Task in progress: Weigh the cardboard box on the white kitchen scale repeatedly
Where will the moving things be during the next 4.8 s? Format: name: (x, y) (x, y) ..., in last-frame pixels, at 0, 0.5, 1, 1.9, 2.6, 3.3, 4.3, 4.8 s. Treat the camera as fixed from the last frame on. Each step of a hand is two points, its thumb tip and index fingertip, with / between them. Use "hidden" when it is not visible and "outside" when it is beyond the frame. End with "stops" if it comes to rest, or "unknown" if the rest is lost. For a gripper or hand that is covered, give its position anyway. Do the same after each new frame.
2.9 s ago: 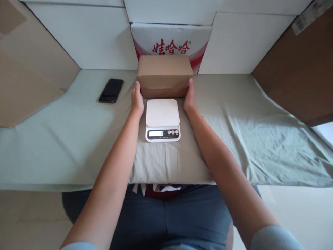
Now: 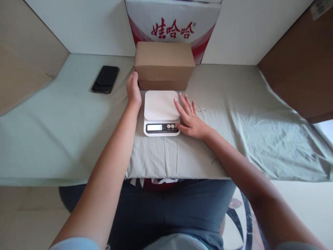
small brown cardboard box: (164, 65) (164, 65) (165, 66) (174, 33) (163, 80) (164, 85) stops
left hand: (133, 69)/(140, 73) (135, 67)/(141, 73) (137, 69)/(141, 75) (115, 80)/(128, 78) (113, 109)/(131, 103) (118, 107)/(134, 104) (122, 107)/(134, 102) (110, 105)/(122, 92)
right hand: (173, 125)/(173, 98) (197, 79)/(194, 72) unknown

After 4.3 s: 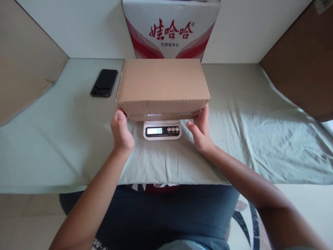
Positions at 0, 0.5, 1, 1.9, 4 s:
left hand: (120, 112)/(133, 106) (108, 110)/(121, 96) (108, 99)/(122, 101) (116, 101)/(125, 107) (117, 106)/(123, 103)
right hand: (187, 125)/(199, 94) (204, 114)/(210, 90) (202, 110)/(200, 90) (203, 111)/(200, 91) unknown

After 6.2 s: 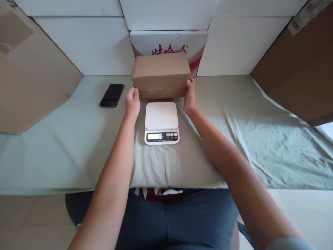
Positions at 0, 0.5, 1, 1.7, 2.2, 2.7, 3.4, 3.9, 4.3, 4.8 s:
small brown cardboard box: (161, 76) (162, 81) (162, 82) (163, 76) (165, 94) (164, 97) (163, 99) stops
right hand: (190, 79)/(185, 75) (183, 86)/(182, 83) (185, 84)/(182, 79) (187, 80)/(182, 73) (197, 114)/(195, 96) (195, 119)/(195, 98) (195, 117)/(191, 101) (193, 117)/(190, 100) (195, 116)/(192, 98) (198, 116)/(196, 98)

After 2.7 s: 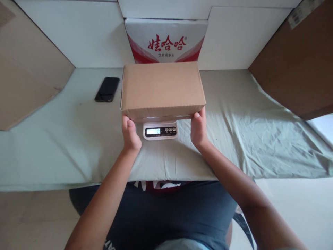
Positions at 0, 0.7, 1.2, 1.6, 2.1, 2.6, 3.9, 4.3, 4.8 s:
left hand: (128, 122)/(136, 107) (128, 119)/(136, 105) (128, 118)/(135, 105) (128, 117)/(135, 104) (119, 116)/(127, 99) (115, 114)/(126, 98) (117, 112)/(134, 102) (118, 111)/(134, 103) (119, 111)/(135, 103)
right hand: (194, 113)/(195, 93) (194, 111)/(190, 95) (193, 111)/(190, 95) (194, 110)/(191, 93) (197, 110)/(195, 92) (199, 109)/(196, 92) (199, 108)/(190, 98) (200, 107)/(192, 95) (200, 107)/(191, 95)

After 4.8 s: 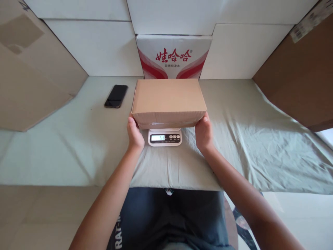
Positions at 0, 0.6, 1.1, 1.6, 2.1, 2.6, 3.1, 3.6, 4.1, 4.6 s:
small brown cardboard box: (169, 103) (169, 103) (170, 104) (169, 103) (167, 103) (169, 70) (166, 83) stops
left hand: (126, 117)/(141, 110) (127, 117)/(140, 109) (129, 117)/(142, 110) (127, 116)/(138, 106) (126, 116)/(140, 107) (124, 78)/(147, 79) (132, 84)/(148, 84) (135, 85)/(149, 84) (133, 84)/(146, 83) (135, 86)/(148, 86)
right hand: (204, 116)/(196, 104) (204, 116)/(194, 104) (203, 115)/(194, 107) (203, 116)/(194, 104) (201, 114)/(190, 105) (206, 78)/(194, 71) (192, 83)/(185, 80) (192, 85)/(186, 82) unknown

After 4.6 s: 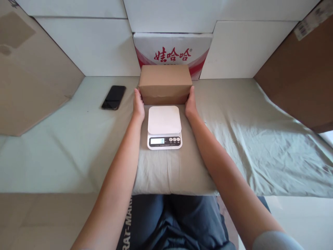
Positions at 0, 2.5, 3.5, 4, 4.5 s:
small brown cardboard box: (165, 85) (165, 105) stops
left hand: (132, 87)/(146, 86) (120, 118)/(132, 115) (104, 104)/(115, 94) (103, 103)/(117, 93) (108, 103)/(120, 94)
right hand: (193, 85)/(183, 83) (189, 123)/(192, 105) (212, 109)/(208, 100) (211, 108)/(205, 100) (210, 108)/(204, 101)

